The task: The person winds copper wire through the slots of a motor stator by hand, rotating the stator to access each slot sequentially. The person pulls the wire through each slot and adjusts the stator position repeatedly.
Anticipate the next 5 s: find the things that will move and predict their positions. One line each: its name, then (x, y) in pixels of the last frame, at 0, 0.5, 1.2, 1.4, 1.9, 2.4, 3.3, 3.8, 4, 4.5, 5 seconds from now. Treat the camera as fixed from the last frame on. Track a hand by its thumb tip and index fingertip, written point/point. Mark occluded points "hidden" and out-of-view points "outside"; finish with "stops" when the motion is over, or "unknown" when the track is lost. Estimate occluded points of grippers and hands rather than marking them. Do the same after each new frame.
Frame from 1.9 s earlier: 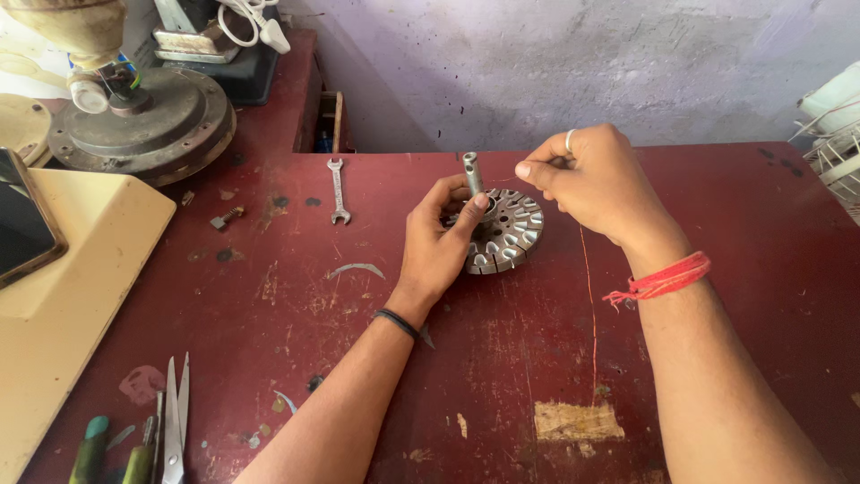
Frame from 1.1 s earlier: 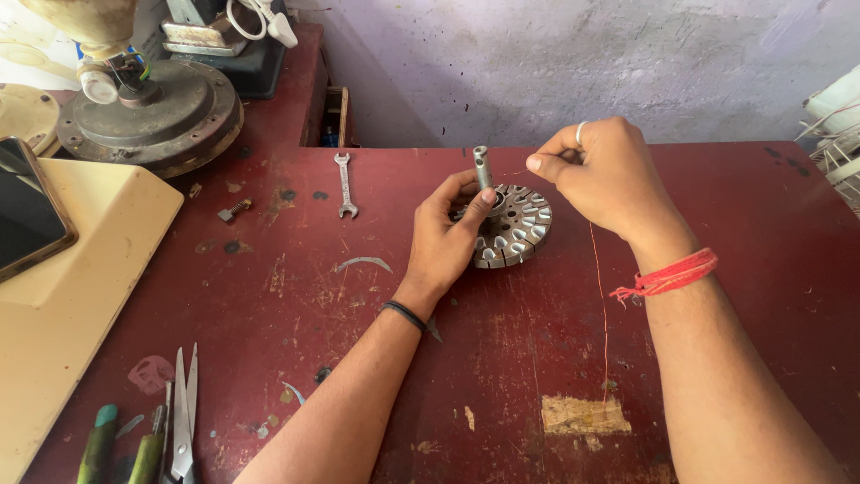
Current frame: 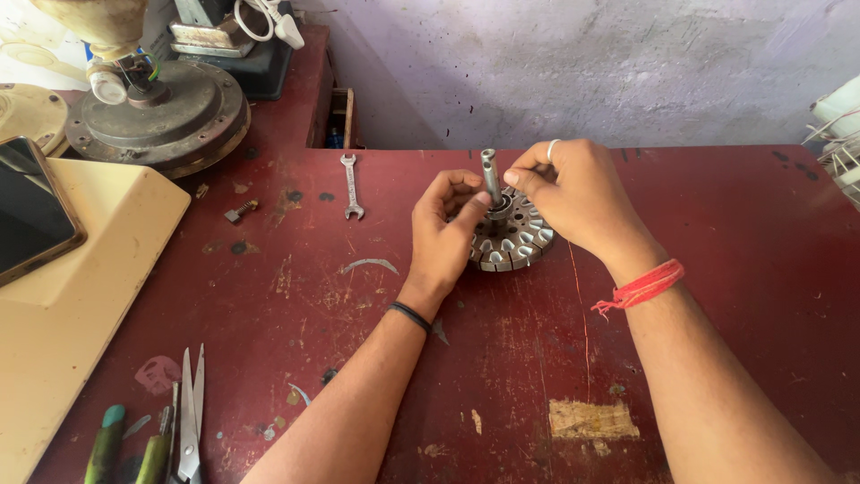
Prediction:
round slotted metal motor stator: (505, 229) (503, 231) (477, 211) (464, 195) (469, 198) (465, 199) (454, 171) (454, 176) (459, 198) (456, 203) (477, 227)
thin copper wire: (578, 285) (571, 285) (558, 273) (560, 285) (567, 287) (539, 274) (525, 281) (582, 284) (598, 281) (600, 283) (607, 240)
left hand: (485, 195)/(482, 186) (484, 191)/(486, 187) (456, 175)/(460, 170) (420, 160)/(431, 160) (429, 156)/(439, 159) (432, 146)/(418, 139) (448, 179)/(439, 148) (450, 168)/(441, 162) (448, 170)/(447, 169) (470, 176)/(439, 178) (492, 204)/(482, 187)
right hand: (510, 174)/(513, 172) (510, 179)/(509, 179) (515, 206)/(514, 210) (505, 226)/(513, 235) (509, 239)/(514, 246) (504, 209)/(499, 214) (481, 201)/(480, 215) (498, 222)/(499, 236) (505, 232)/(511, 240) (516, 249)/(515, 240) (543, 162)/(543, 160)

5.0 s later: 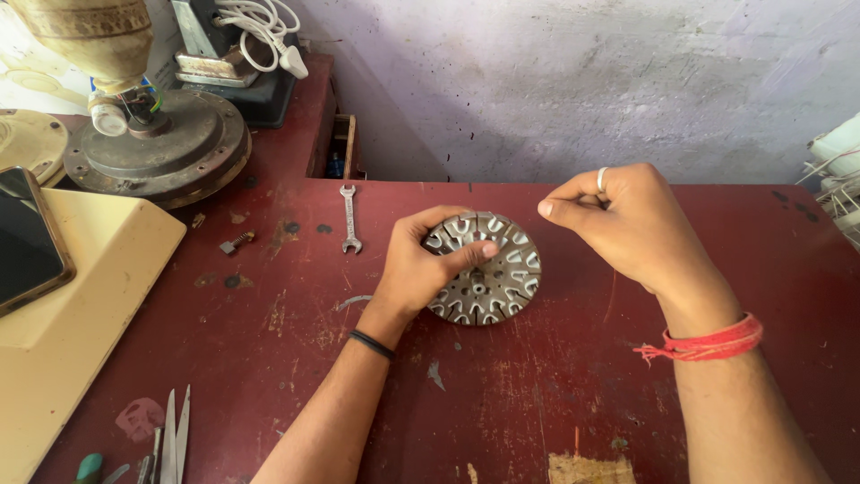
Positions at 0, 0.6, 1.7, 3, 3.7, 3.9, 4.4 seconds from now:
round slotted metal motor stator: (480, 269) (493, 278) (508, 288) (490, 279) stops
thin copper wire: (613, 289) (600, 288) (593, 300) (561, 335) (573, 352) (576, 341) (589, 356)
left hand: (495, 247)/(485, 228) (510, 267)/(504, 239) (525, 279)/(517, 270) (483, 250)/(496, 223) (469, 216)/(481, 238) (479, 229)/(487, 240) (493, 256)/(491, 251)
right hand: (548, 207)/(548, 204) (540, 221)/(540, 217) (531, 223)/(528, 217) (502, 244)/(510, 248) (491, 271)/(510, 277) (494, 273)/(512, 275) (515, 320)/(524, 322)

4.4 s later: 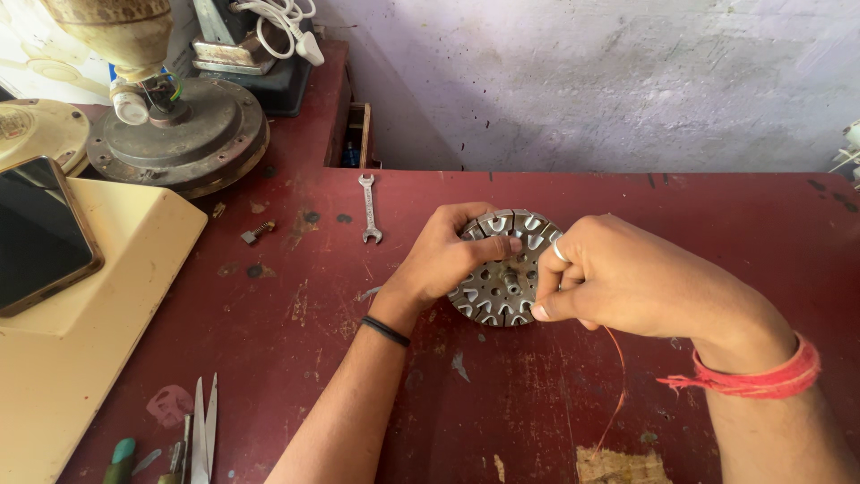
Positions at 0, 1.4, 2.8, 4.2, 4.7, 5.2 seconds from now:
thin copper wire: (617, 348) (534, 334) (596, 364) (541, 421) (594, 324) (582, 299)
left hand: (515, 246)/(512, 241) (510, 254)/(504, 199) (517, 246)/(519, 229) (514, 248)/(519, 233) stops
right hand: (540, 311)/(548, 313) (524, 251)/(534, 208) (548, 320)/(546, 330) (526, 317)/(516, 309) (574, 242)/(570, 250) (550, 210)/(547, 200)

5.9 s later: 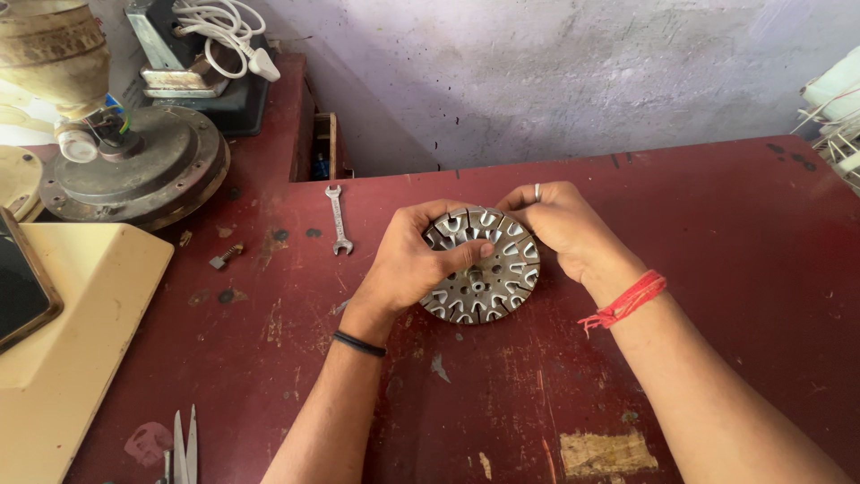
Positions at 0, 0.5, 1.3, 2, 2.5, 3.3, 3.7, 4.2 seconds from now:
thin copper wire: (542, 376) (533, 394) (545, 288) (539, 359) (512, 379) (483, 275) (488, 281) (480, 302)
left hand: (490, 251)/(487, 224) (486, 246)/(485, 223) (463, 218)/(483, 215) (443, 218)/(472, 213) (443, 207)/(464, 220) (471, 234)/(475, 225) (474, 238)/(470, 236) (469, 243)/(464, 240)
right hand: (507, 217)/(497, 217) (505, 190)/(509, 197) (505, 186)/(502, 187) (491, 230)/(497, 234) (481, 263)/(483, 265) (489, 312)/(509, 317) (507, 324)/(517, 329) (515, 220)/(508, 171)

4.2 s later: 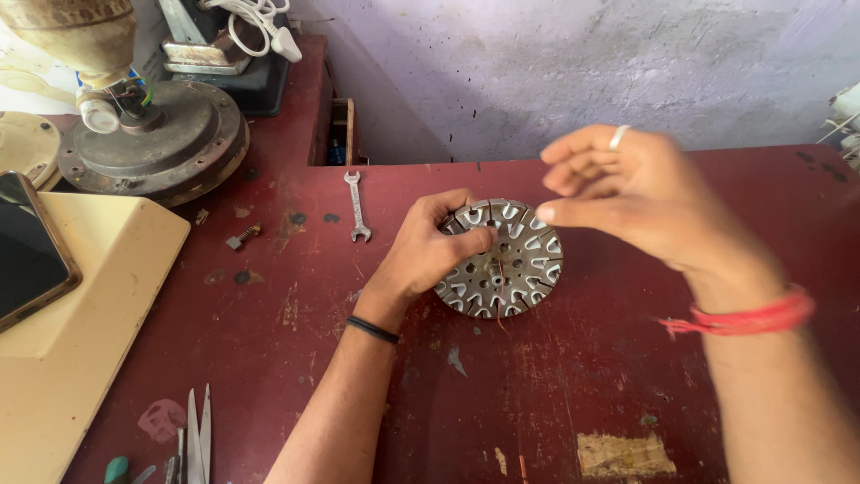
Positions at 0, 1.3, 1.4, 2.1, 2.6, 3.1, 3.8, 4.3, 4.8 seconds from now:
round slotted metal motor stator: (497, 258) (490, 247) (489, 247) (495, 241) (504, 245) (499, 260) (497, 264) stops
thin copper wire: (500, 296) (479, 303) (479, 304) (487, 304) hidden hidden hidden hidden hidden
left hand: (492, 236)/(486, 232) (487, 239)/(484, 223) (490, 238)/(486, 222) (500, 225)/(491, 210) (497, 223)/(498, 218) (497, 235)/(499, 199) (501, 232)/(502, 203) (501, 236)/(500, 207) (503, 237)/(503, 210)
right hand: (545, 214)/(539, 164) (501, 237)/(529, 183) (502, 236)/(529, 177) (548, 256)/(568, 240) (521, 384)/(483, 399) (562, 451)/(524, 421) (524, 402)/(514, 445) (524, 469)/outside outside

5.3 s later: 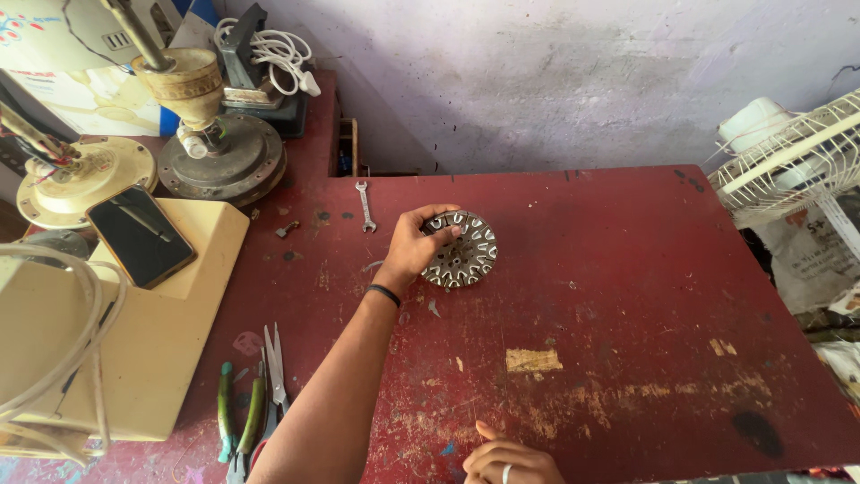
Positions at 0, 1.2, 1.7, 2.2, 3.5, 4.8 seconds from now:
round slotted metal motor stator: (457, 249) (457, 272) stops
thin copper wire: hidden (489, 379) (489, 371) (489, 369) (486, 365) (500, 363)
left hand: (458, 229)/(459, 213) (452, 261)/(452, 234) (456, 261)/(453, 240) (455, 259)/(446, 235) (454, 262)/(448, 233) (453, 257)/(448, 241)
right hand: (463, 468)/outside (464, 260)/(468, 233) (464, 261)/(471, 241) (461, 247)/(456, 236) (458, 254)/(455, 238) (488, 292)/(485, 304)

